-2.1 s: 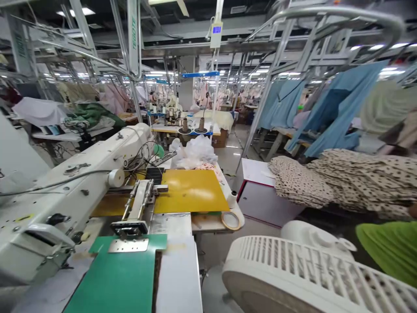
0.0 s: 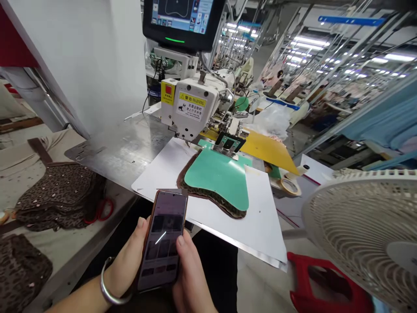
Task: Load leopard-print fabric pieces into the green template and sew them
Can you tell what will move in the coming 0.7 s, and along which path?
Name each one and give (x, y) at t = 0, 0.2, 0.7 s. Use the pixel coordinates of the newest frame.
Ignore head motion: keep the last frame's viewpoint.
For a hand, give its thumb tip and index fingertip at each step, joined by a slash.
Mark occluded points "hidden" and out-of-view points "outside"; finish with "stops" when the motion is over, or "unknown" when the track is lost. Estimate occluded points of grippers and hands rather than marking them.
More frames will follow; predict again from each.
smartphone: (164, 241) (167, 243) (174, 244)
left hand: (149, 216)/(173, 214) (154, 220)/(175, 223) (161, 222)/(177, 229)

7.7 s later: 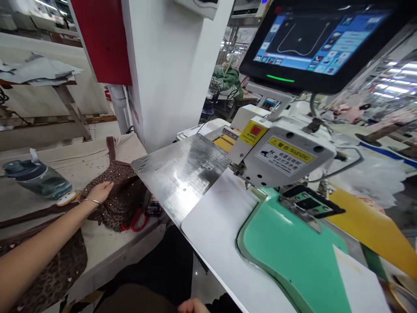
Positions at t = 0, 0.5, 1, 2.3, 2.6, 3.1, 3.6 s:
brown leopard-print fabric piece: (119, 190) (119, 206) (127, 215) outside outside outside outside
left hand: (120, 184)/(114, 191) (134, 217)/(127, 222) (127, 201)/(128, 202) unknown

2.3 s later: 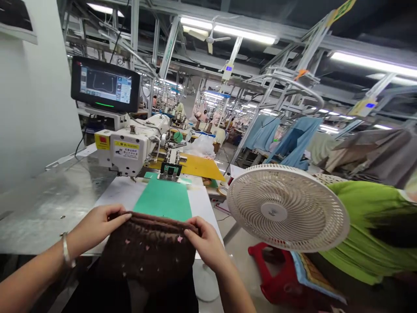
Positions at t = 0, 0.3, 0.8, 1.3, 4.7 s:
brown leopard-print fabric piece: (150, 250) (149, 248) (154, 244) (151, 254) (161, 217)
right hand: (187, 237)/(188, 236) (182, 226)/(186, 230) (188, 222)/(186, 224) (187, 240)/(187, 248) (189, 193)/(190, 195)

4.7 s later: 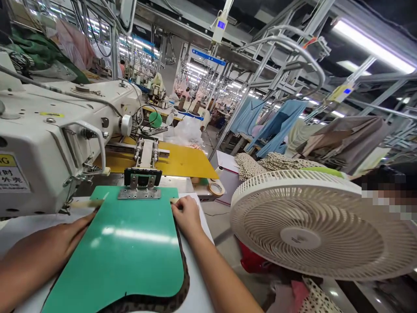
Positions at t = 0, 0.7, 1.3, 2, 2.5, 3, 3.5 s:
brown leopard-print fabric piece: (127, 261) (127, 267) (123, 271) (123, 270) (118, 263) stops
left hand: (90, 224)/(96, 214) (92, 225)/(99, 215) outside outside outside outside outside
right hand: (174, 206)/(176, 210) (175, 207)/(180, 213) (195, 285)/(194, 288) (184, 286)/(188, 295) (196, 278)/(196, 284) (205, 281)/(202, 286) (209, 279)/(207, 280)

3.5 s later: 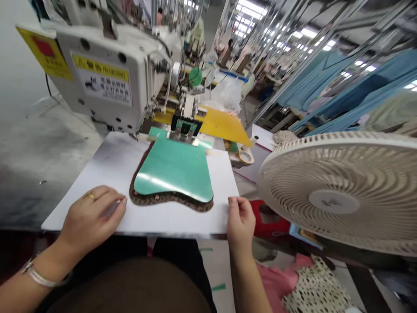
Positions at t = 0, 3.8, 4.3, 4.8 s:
left hand: (121, 199)/(123, 200) outside outside outside

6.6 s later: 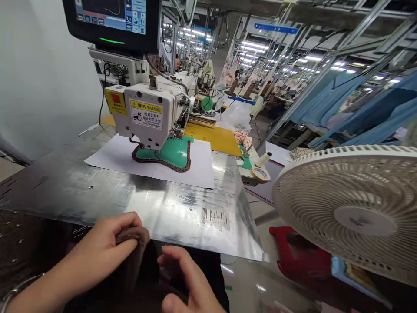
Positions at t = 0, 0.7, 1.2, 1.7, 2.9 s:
brown leopard-print fabric piece: (134, 270) (153, 262) (151, 256) (161, 260) (160, 247)
left hand: (139, 243)/(139, 246) (128, 224)/(136, 223) (125, 217)/(134, 221) (135, 227)/(135, 223) (130, 210)/(135, 207)
right hand: (160, 303)/(161, 251) (202, 257)/(203, 260) (203, 250)/(207, 257) (211, 243)/(206, 247) (214, 225)/(208, 232)

